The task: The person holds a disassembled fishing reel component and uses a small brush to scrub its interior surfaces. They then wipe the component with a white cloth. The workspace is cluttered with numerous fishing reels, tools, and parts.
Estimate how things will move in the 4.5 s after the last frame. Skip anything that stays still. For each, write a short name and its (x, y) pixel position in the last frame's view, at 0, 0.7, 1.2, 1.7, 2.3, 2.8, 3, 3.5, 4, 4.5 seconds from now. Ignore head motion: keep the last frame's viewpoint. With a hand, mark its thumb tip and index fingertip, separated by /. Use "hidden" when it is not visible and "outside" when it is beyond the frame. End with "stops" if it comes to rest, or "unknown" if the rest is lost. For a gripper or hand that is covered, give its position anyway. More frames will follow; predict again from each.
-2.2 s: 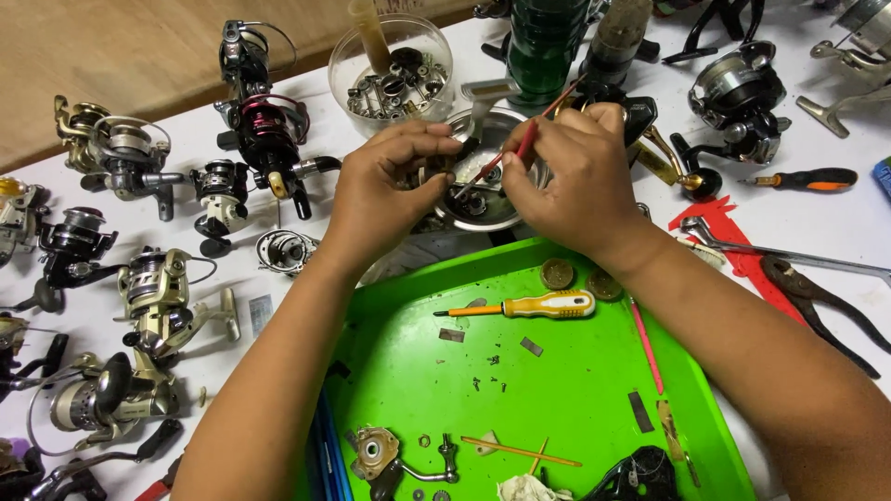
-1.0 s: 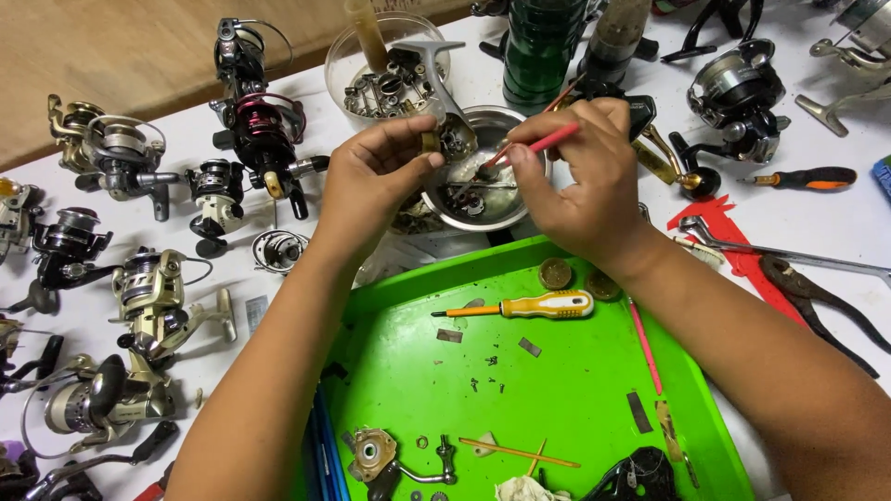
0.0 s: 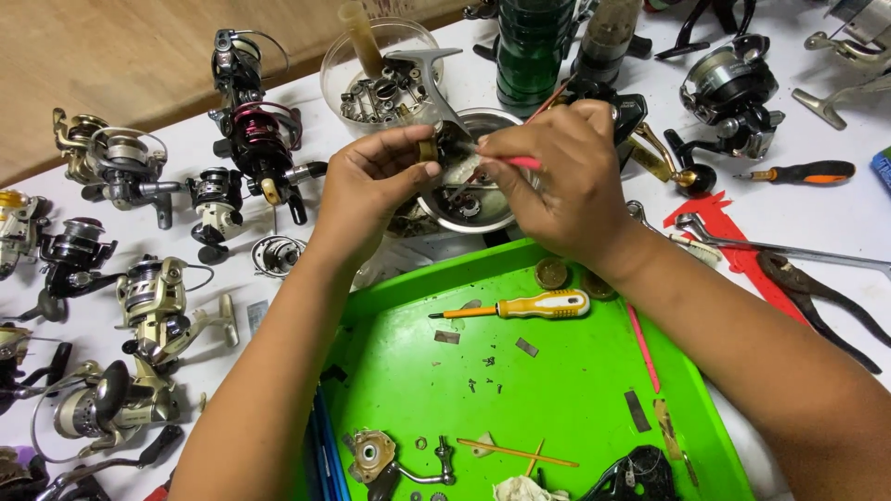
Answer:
left hand: (445, 170)/(430, 132) (425, 156)/(413, 119) (431, 162)/(419, 123) (448, 175)/(430, 131) (451, 180)/(435, 140) (449, 178)/(432, 135) (451, 179)/(434, 135) (447, 174)/(431, 135) (448, 167)/(430, 130) (450, 166)/(431, 129)
right hand: (485, 157)/(484, 154) (488, 162)/(481, 157) (487, 165)/(481, 161) (484, 167)/(481, 164) (476, 174)/(476, 170) (485, 162)/(487, 161) (487, 161)/(487, 156) (482, 163)/(482, 163) (487, 156)/(488, 162) (483, 161)/(481, 164)

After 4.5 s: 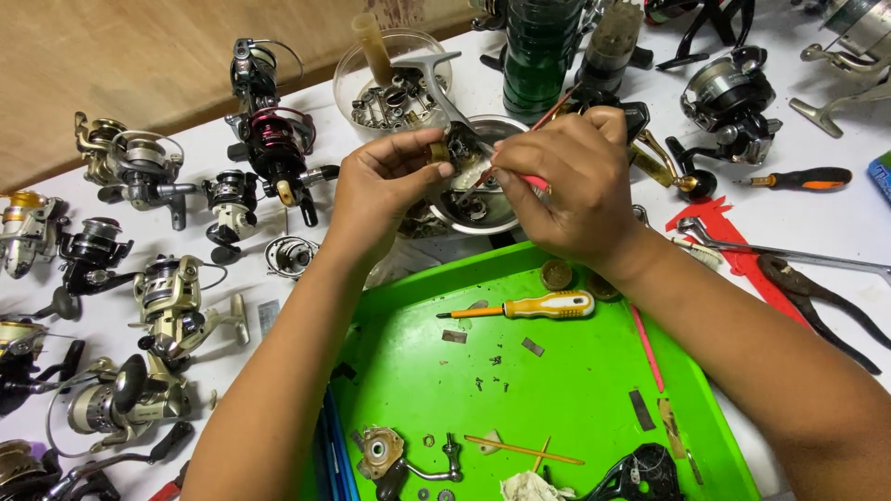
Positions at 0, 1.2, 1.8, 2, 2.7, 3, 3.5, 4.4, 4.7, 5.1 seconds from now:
left hand: (459, 169)/(441, 134) (449, 175)/(442, 135) (444, 163)/(428, 124) (444, 160)/(431, 125) (451, 175)/(444, 138) (456, 178)/(449, 142) (457, 180)/(448, 141) (441, 167)/(432, 132) stops
right hand: (494, 163)/(491, 166) (503, 161)/(512, 165) (501, 167)/(512, 174) (511, 148)/(510, 151) (499, 159)/(504, 160) (491, 168)/(496, 166) (484, 178)/(489, 176) (503, 159)/(502, 157) (495, 175)/(497, 172) (493, 176)/(498, 171)

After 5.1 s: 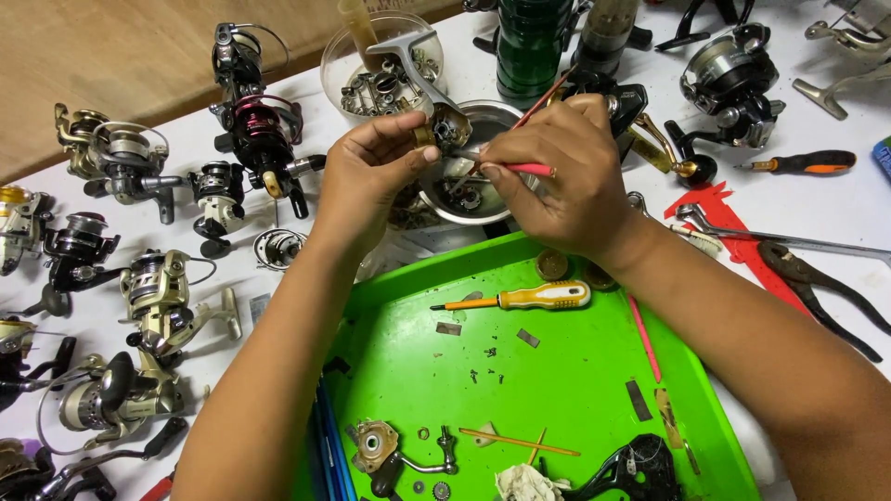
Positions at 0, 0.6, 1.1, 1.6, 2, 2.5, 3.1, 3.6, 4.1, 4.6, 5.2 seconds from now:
silver fishing reel body: (447, 120) (449, 121) (459, 133) (441, 119) (441, 149) (445, 148) (445, 146) (444, 145) (443, 133) (437, 127) (415, 107)
small pink-handled brush: (501, 164) (503, 164) (498, 157) (499, 153) (509, 149) (509, 151) (510, 150) (499, 159) (494, 167) (533, 176) (513, 178)
left hand: (434, 155)/(422, 119) (442, 161)/(429, 124) (451, 175)/(442, 139) (433, 164)/(417, 117) (438, 182)/(451, 140) (437, 182)/(451, 134) (437, 181)/(454, 134) (436, 180)/(447, 144) (429, 166)/(427, 124) (430, 159)/(420, 117) (415, 137)/(400, 102)
right hand: (485, 164)/(489, 158) (484, 161)/(489, 160) (489, 150)/(494, 152) (493, 140)/(495, 145) (490, 149)/(497, 150) (489, 153)/(498, 154) (491, 152)/(501, 154) (490, 163)/(489, 157) (482, 179)/(472, 165) (526, 190)/(521, 183) (535, 185)/(539, 164)

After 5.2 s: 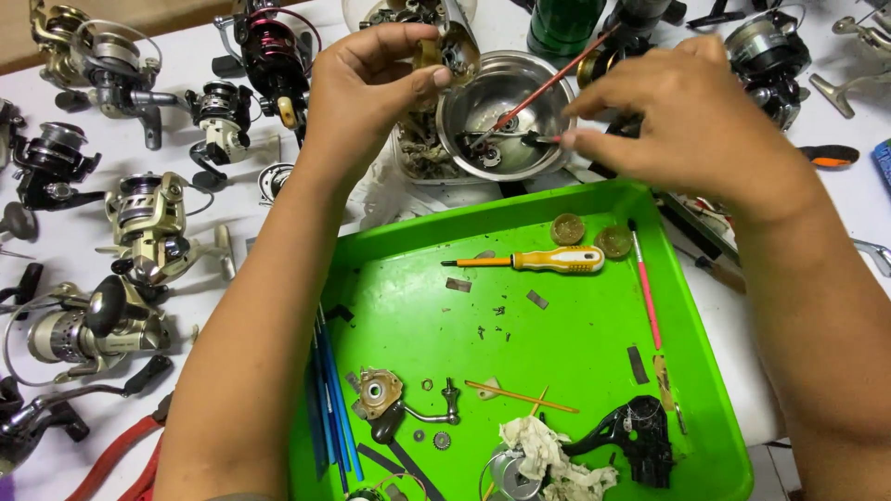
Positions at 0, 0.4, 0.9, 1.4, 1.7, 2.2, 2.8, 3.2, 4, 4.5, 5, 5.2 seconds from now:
silver fishing reel body: (454, 45) (420, 12) (384, 1) outside (429, 6) (470, 42) (488, 52) (495, 61) (486, 56) (496, 54) (502, 62) (495, 58)
small pink-handled brush: (536, 139) (509, 138) (476, 136) stops
crumpled white cloth: (401, 199) (401, 199) (374, 207) (431, 182) (545, 148) (548, 102) (496, 84) (501, 97) (530, 131) (518, 115) (520, 131) (557, 128)
left hand: (449, 78)/(437, 37) (418, 43)/(397, 7) (379, 15)/(360, 7) (387, 21)/outside (427, 45)/outside (459, 86)/(446, 33) (479, 91)/(471, 49) (481, 106)/(476, 60) (477, 103)/(471, 53) (477, 92)/(472, 46) (487, 109)/(482, 57) (483, 104)/(477, 53)
right hand: (567, 145)/(570, 124) (456, 188)/(454, 189) (382, 191)/(388, 191) (469, 134)/(433, 152) (579, 140)/(582, 124) (584, 55)/(551, 34) (493, 88)/(499, 87) (503, 97)/(504, 113) (529, 80)/(520, 66) (510, 96)/(512, 97) (506, 118)/(516, 106) (545, 96)/(537, 80)

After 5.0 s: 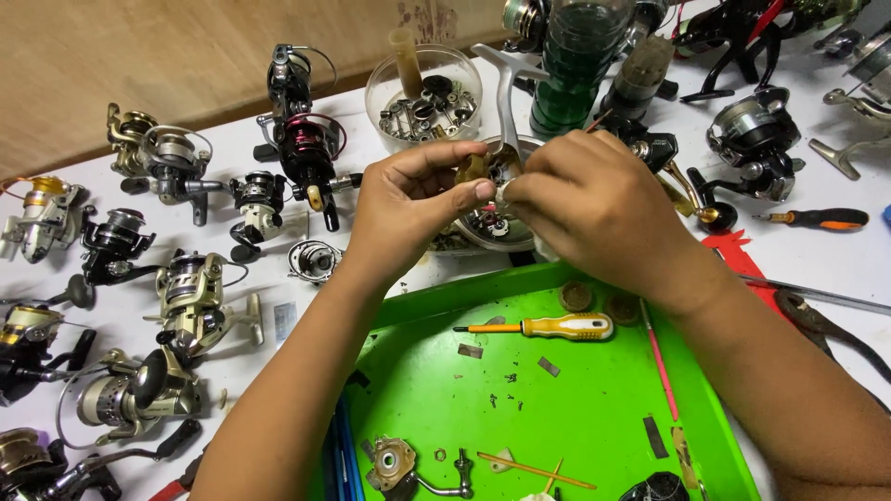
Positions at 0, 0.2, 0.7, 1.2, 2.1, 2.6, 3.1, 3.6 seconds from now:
silver fishing reel body: (501, 153) (495, 149) (492, 148) (503, 157) (515, 165) (516, 169) (519, 163) (512, 165)
crumpled white cloth: (521, 210) (555, 208) (527, 216) (544, 214) (542, 224) (569, 191) (528, 207) (530, 220)
left hand: (489, 193)/(483, 149) (485, 189)/(479, 145) (477, 184)/(472, 143) (488, 197)/(485, 154) (505, 206)/(506, 164) (491, 194)/(499, 150) (501, 213)/(504, 158) (502, 216)/(499, 160)
right hand: (507, 201)/(515, 192) (540, 183)/(532, 170) (506, 202)/(503, 190) (535, 169)/(543, 155) (522, 175)/(522, 163) (557, 141)/(553, 119) (517, 191)/(511, 165) (509, 196)/(512, 187)

